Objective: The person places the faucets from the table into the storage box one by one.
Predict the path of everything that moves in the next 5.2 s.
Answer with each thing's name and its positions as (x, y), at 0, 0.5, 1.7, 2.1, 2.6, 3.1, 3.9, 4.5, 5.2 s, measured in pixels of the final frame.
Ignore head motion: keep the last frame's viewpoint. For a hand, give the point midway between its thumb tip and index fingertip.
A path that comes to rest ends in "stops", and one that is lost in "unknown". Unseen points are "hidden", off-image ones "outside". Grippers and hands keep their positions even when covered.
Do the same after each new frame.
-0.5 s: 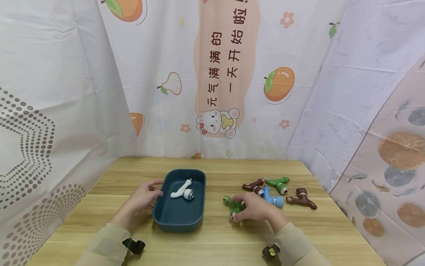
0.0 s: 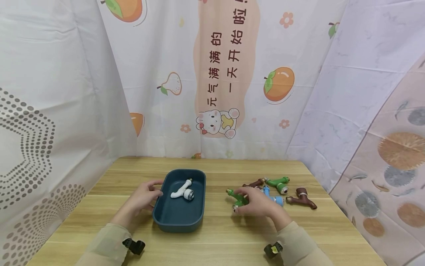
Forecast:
green faucet: (238, 199) (243, 190) (246, 183) (246, 182) (245, 180) (241, 178) (229, 175) (218, 172) (208, 169)
right hand: (232, 204) (237, 195) (240, 187) (240, 185) (239, 184) (235, 182) (222, 180) (211, 178) (201, 175)

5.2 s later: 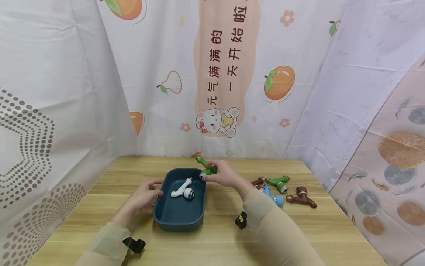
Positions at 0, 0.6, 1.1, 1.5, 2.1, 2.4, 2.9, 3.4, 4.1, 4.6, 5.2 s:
green faucet: (208, 168) (202, 167) (197, 169) (192, 174) (188, 181) (184, 182) stops
right hand: (201, 174) (195, 174) (190, 176) (185, 181) (184, 183) (185, 180) (188, 178) (193, 174) (208, 169) (219, 168) (232, 167)

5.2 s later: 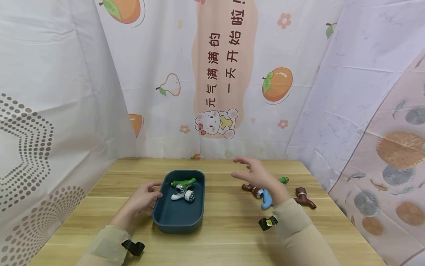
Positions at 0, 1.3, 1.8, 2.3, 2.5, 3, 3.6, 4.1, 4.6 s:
right hand: (231, 168) (253, 174) (258, 178) (263, 184) (265, 185) (269, 191) (271, 196) (271, 200) (271, 202)

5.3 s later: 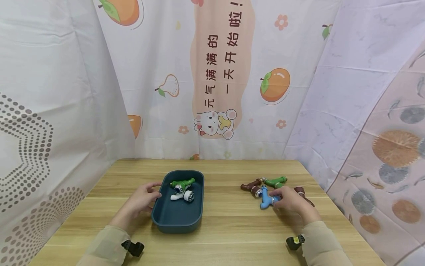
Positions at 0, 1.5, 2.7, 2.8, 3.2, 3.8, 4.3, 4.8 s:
light blue faucet: (268, 199) (269, 196) (268, 191) (267, 191) (263, 189) (257, 186) (250, 182) (239, 179)
right hand: (271, 203) (273, 198) (272, 195) (271, 195) (268, 192) (261, 188) (253, 184) (242, 181)

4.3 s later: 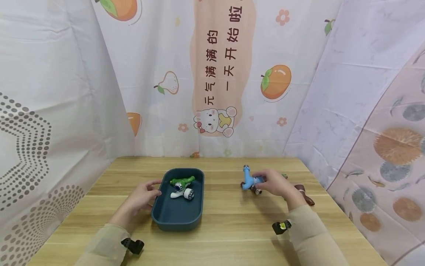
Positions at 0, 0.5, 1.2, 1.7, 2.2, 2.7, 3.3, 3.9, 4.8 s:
light blue faucet: (250, 180) (240, 178) (223, 176) (213, 177) (202, 180) (193, 181) (183, 185) (176, 189) (171, 204)
right hand: (253, 182) (242, 180) (225, 179) (215, 180) (204, 182) (195, 183) (184, 187) (177, 190) (175, 190)

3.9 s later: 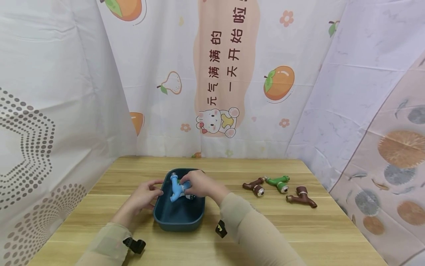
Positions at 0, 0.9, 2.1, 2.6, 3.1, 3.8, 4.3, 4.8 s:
light blue faucet: (178, 189) (173, 204) stops
right hand: (179, 191) (177, 191) (196, 176) (213, 170) (227, 167) (239, 163) (248, 162) (254, 166)

